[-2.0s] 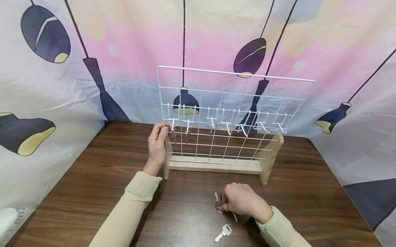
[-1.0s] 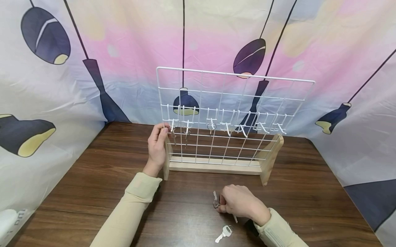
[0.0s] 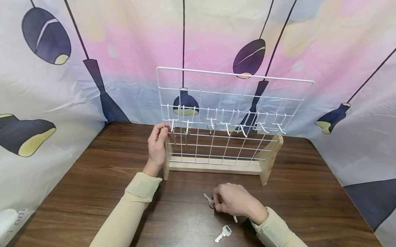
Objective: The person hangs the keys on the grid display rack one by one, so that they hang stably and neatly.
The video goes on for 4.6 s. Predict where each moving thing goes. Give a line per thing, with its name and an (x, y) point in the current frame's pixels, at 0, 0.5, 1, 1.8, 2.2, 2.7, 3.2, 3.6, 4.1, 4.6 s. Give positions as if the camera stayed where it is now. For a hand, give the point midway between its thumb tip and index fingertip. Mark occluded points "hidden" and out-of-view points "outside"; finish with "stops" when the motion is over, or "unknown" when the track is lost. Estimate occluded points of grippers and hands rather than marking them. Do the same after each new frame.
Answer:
silver key with ring: (209, 200) (207, 198) (208, 188) (217, 162) (225, 153) (225, 149) (226, 148) stops
right hand: (214, 206) (210, 201) (208, 189) (217, 159) (226, 149) (226, 144) (226, 142) (226, 141) (225, 141) (228, 143)

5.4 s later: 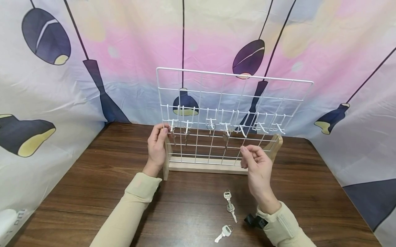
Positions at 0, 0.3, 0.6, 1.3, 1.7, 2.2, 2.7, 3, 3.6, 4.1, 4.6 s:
right hand: (238, 150) (239, 150) (238, 151) (237, 152) (236, 155) (236, 159) (233, 163) (229, 168) (221, 195) stops

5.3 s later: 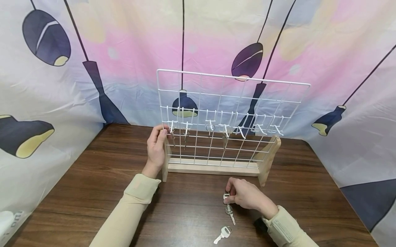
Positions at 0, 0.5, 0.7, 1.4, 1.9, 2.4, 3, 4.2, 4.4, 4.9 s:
silver key with ring: (227, 200) (227, 201) (227, 200) (227, 200) (228, 199) (229, 197) (234, 167) (241, 150) stops
right hand: (221, 197) (222, 198) (222, 198) (222, 200) (225, 199) (225, 190) (234, 163) (244, 140) stops

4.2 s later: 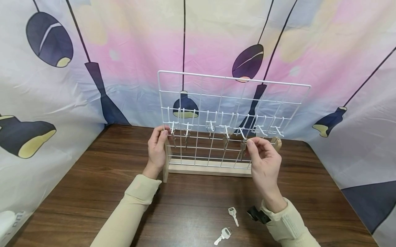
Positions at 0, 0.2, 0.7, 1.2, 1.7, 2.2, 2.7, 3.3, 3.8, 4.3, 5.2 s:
silver key with ring: (241, 151) (241, 150) (241, 149) (240, 143) stops
right hand: (244, 141) (244, 141) (243, 141) (245, 145) (237, 157) (228, 172) (224, 194) (226, 209) stops

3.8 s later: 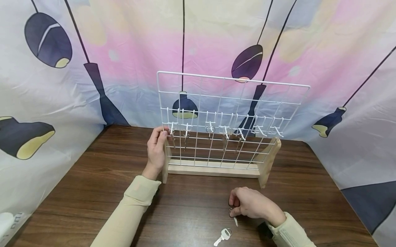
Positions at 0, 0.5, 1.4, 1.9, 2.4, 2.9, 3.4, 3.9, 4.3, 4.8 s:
silver key with ring: (235, 218) (234, 217) (234, 218) (232, 217) (231, 215) (236, 218) (241, 223) (240, 224) (235, 223) (236, 222)

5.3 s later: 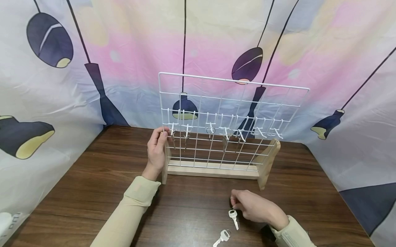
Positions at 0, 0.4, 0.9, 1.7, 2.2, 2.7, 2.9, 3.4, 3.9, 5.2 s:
silver key with ring: (234, 218) (233, 217) (232, 205) (238, 182) (252, 161) (258, 153) (258, 153) (258, 152) (257, 151) (257, 146)
right hand: (230, 208) (229, 206) (232, 199) (238, 174) (253, 155) (262, 144) (263, 143) (263, 141) (262, 141) (256, 147)

